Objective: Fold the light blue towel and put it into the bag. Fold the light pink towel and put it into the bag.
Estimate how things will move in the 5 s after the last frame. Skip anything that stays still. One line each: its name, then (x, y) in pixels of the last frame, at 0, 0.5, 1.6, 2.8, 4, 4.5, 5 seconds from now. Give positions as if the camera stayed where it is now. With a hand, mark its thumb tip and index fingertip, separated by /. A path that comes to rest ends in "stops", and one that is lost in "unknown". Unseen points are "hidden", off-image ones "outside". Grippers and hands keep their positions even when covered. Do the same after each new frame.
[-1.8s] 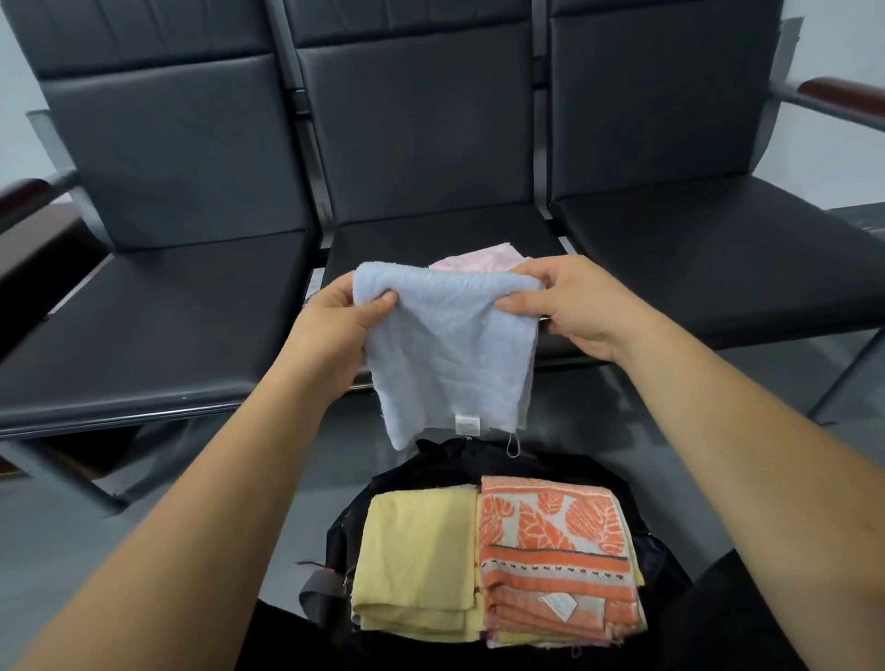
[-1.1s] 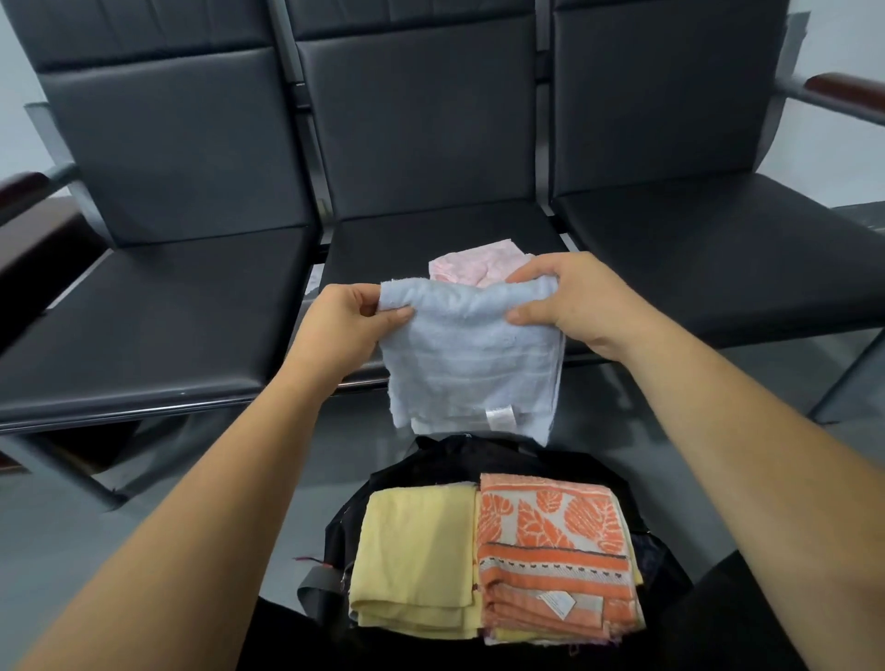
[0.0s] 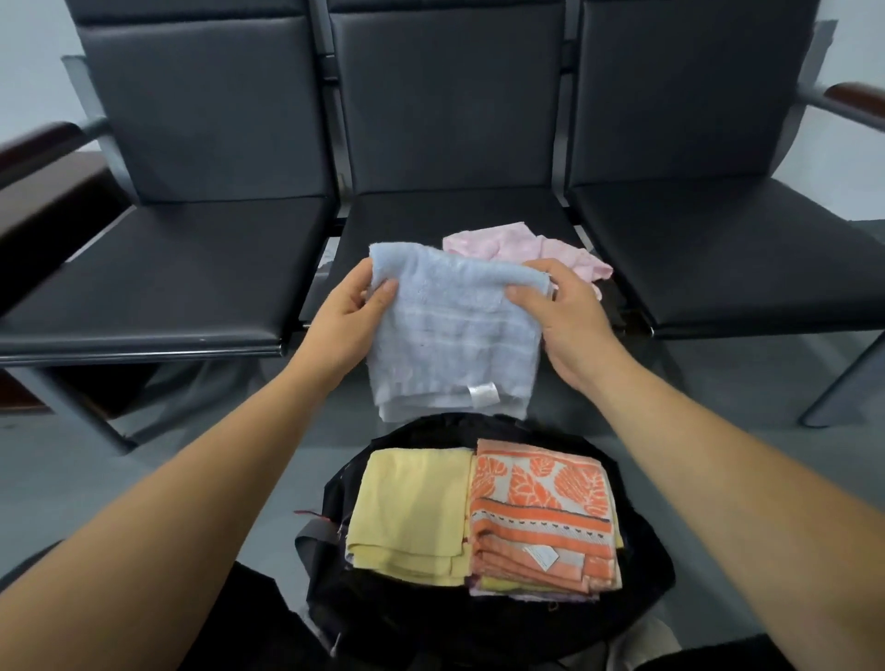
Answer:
light blue towel: (454, 332) (403, 502) (416, 475) stops
light pink towel: (523, 250) (523, 250) (518, 254) (490, 203) (496, 280) (467, 294) (450, 294)
left hand: (396, 281)/(408, 265) (368, 453)/(379, 427) (486, 270)/(481, 250) (440, 78)/(430, 106) outside (412, 18)/(430, 40) (432, 77)/(429, 93)
right hand: (508, 291)/(509, 280) (446, 453)/(454, 446) (545, 286)/(552, 262) (457, 137)/(489, 152) outside (514, 40)/(492, 35) (459, 19)/(473, 62)

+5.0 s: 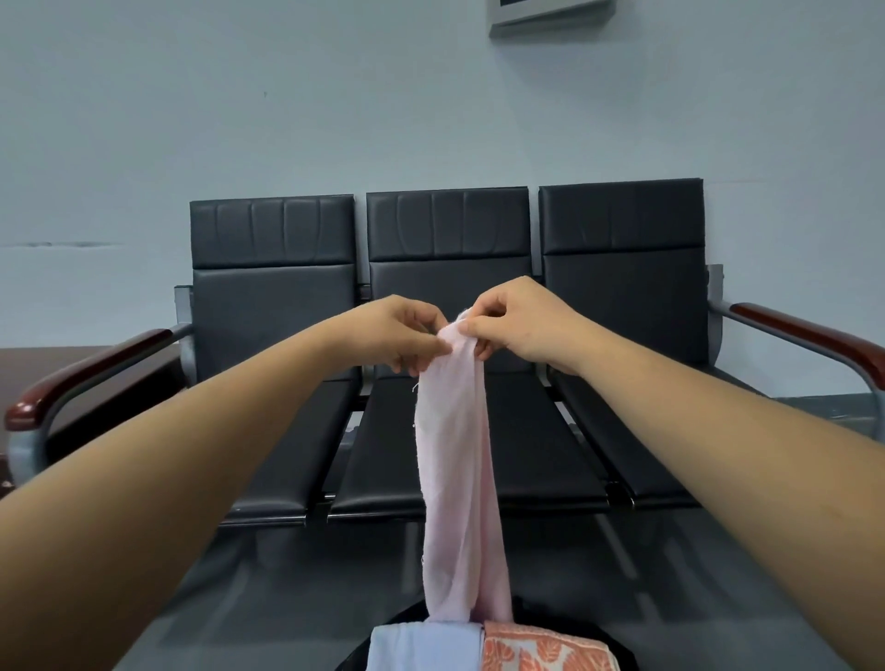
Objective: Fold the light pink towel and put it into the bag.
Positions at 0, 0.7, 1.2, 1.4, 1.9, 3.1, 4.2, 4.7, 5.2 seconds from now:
light pink towel: (459, 473) (473, 406) (479, 431) (471, 430) (469, 435) (478, 452) (469, 470) (478, 489) (485, 494)
left hand: (447, 348)/(445, 355) (421, 231)/(422, 244) (419, 272)/(419, 281) (415, 258)/(418, 276) (471, 330)/(471, 331) (442, 390)/(477, 383) (440, 395)/(466, 402) (441, 420)/(451, 438) (447, 438)/(455, 444)
right hand: (461, 325)/(469, 342) (539, 213)/(529, 222) (531, 265)/(534, 256) (519, 263)/(510, 266) (497, 268)/(485, 268) (508, 371)/(493, 388) (495, 414)/(473, 426) (499, 424)/(494, 429) (518, 424)/(512, 425)

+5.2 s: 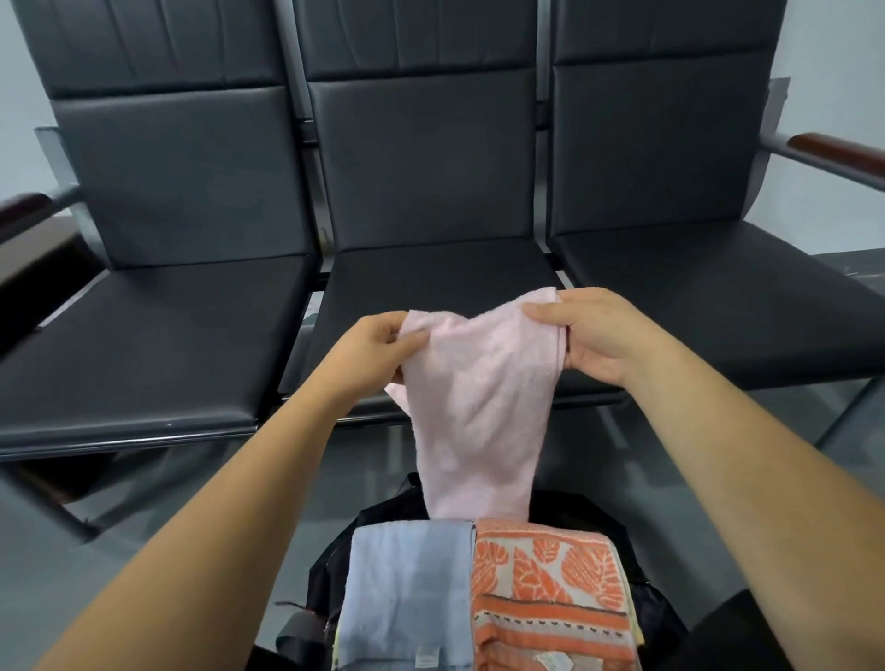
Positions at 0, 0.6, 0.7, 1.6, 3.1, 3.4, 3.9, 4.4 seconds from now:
light pink towel: (478, 404) (482, 341) (480, 319) (501, 405) (478, 379) (484, 368) (508, 435) (476, 406)
left hand: (425, 334)/(437, 342) (407, 251)/(425, 246) (402, 230)/(418, 220) (433, 307)/(445, 294) (391, 267)/(401, 266) (375, 260)/(395, 270) (425, 317)/(436, 312) (457, 339)/(438, 300)
right hand: (524, 312)/(515, 313) (555, 227)/(538, 225) (559, 204)/(543, 202) (567, 261)/(532, 271) (567, 271)/(563, 267) (546, 289)/(548, 233) (522, 338)/(513, 323) (517, 348)/(511, 335)

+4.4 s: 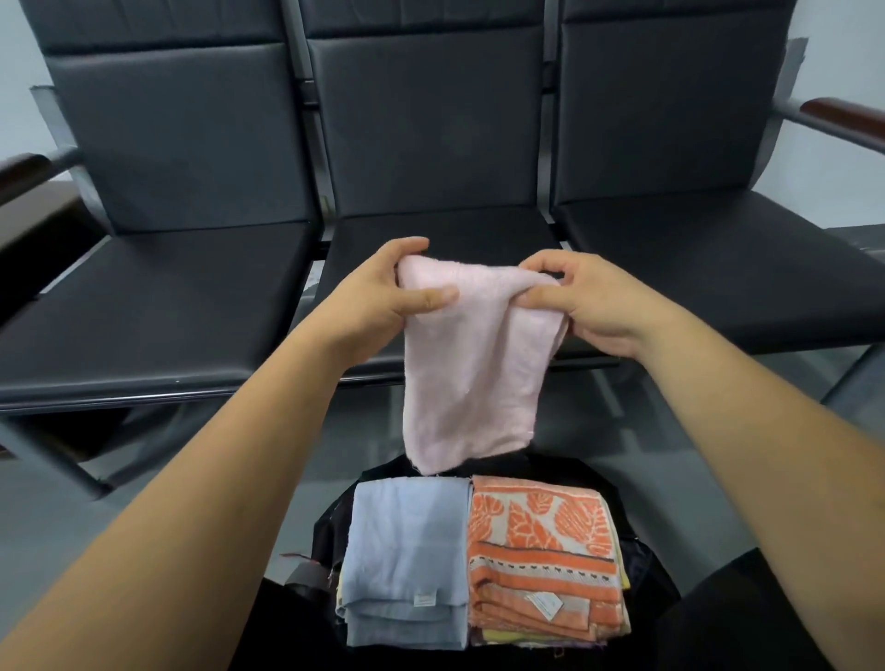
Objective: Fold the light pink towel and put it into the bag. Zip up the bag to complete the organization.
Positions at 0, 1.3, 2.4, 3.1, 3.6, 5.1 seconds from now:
light pink towel: (474, 360) (476, 341) (489, 337) (431, 451) (406, 552) (428, 549)
black duffel bag: (487, 560) (487, 560) (487, 560) (487, 560) (487, 560) (469, 580)
left hand: (456, 291)/(438, 257) (423, 262)/(433, 259) (441, 319)/(442, 291) (382, 387)/(380, 403) (384, 516)/(361, 527) (343, 534)/(349, 511)
right hand: (515, 304)/(509, 291) (534, 240)/(517, 239) (527, 321)/(518, 288) (488, 420)/(485, 420) (455, 504)/(465, 502) (430, 577)/(435, 535)

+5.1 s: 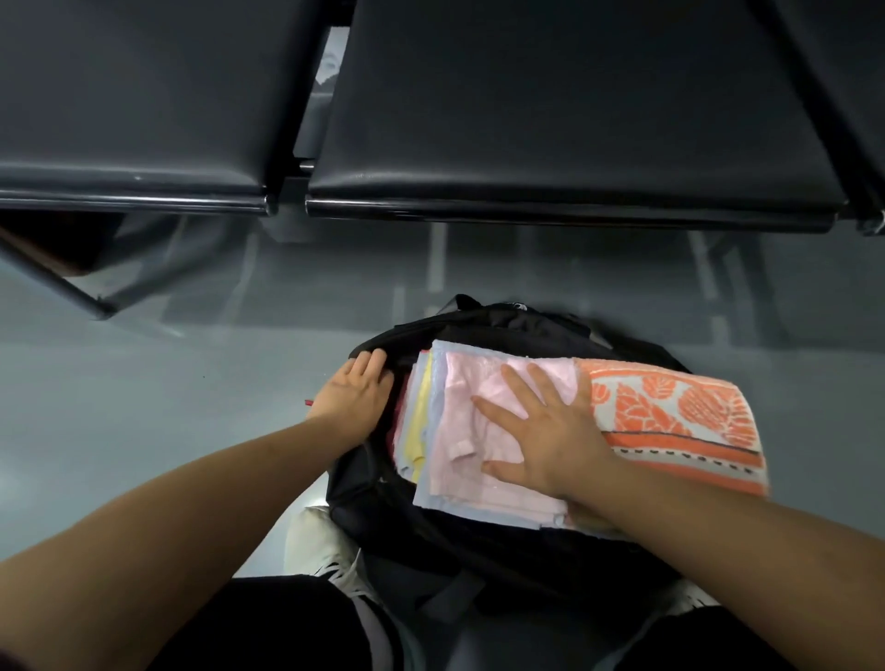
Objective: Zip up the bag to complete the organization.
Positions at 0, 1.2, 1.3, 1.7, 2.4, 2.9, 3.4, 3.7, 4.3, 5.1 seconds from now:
black duffel bag: (519, 463) (521, 465) (522, 468) (533, 465) (555, 479) (591, 453) (568, 484) (567, 496) (554, 491) (565, 492)
left hand: (378, 399)/(383, 374) (390, 342)/(391, 342) (408, 346)/(395, 343) (434, 285)/(417, 283) (505, 346)/(499, 323) (598, 248)/(551, 285) (646, 339)/(604, 325) (569, 401)/(573, 393) (494, 451)/(492, 446) (484, 479)/(481, 466)
right hand: (483, 464)/(486, 416) (469, 462)/(459, 391) (468, 460)/(458, 390) (466, 444)/(458, 385) (564, 401)/(590, 362) (549, 401)/(555, 366) (608, 437)/(636, 405) (613, 450)/(627, 442) (553, 502)/(531, 442) (544, 468)/(524, 412)

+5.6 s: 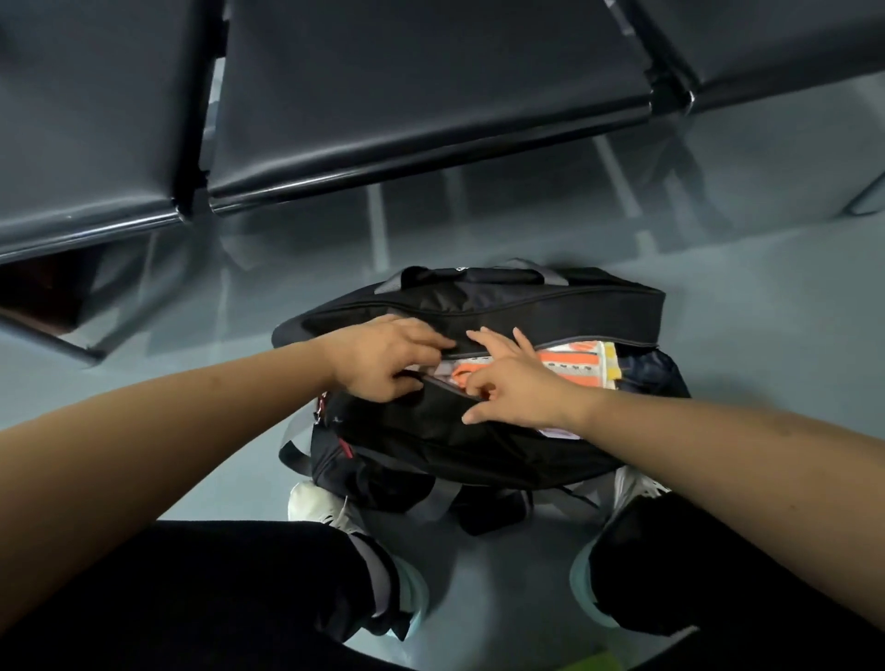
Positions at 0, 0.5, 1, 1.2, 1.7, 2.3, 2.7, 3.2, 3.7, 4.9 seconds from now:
black duffel bag: (477, 394) (479, 392) (477, 391) (473, 392) (481, 380) (481, 377) (483, 364) (488, 364) (492, 361) (502, 354)
left hand: (422, 381)/(434, 365) (459, 423)/(487, 384) (494, 384)/(502, 376) (484, 375)/(507, 367) (521, 366)/(525, 364) (543, 304)/(526, 309) (559, 327)/(549, 325) (629, 335)/(614, 336) (626, 331)/(608, 338) (655, 335)/(661, 303)
right hand: (462, 419)/(484, 410) (512, 461)/(513, 452) (522, 383)/(535, 379) (591, 421)/(615, 410) (594, 367)/(621, 363) (573, 317)/(579, 316) (647, 324)/(646, 325) (668, 328)/(650, 328) (659, 342)/(668, 337) (713, 319)/(695, 310)

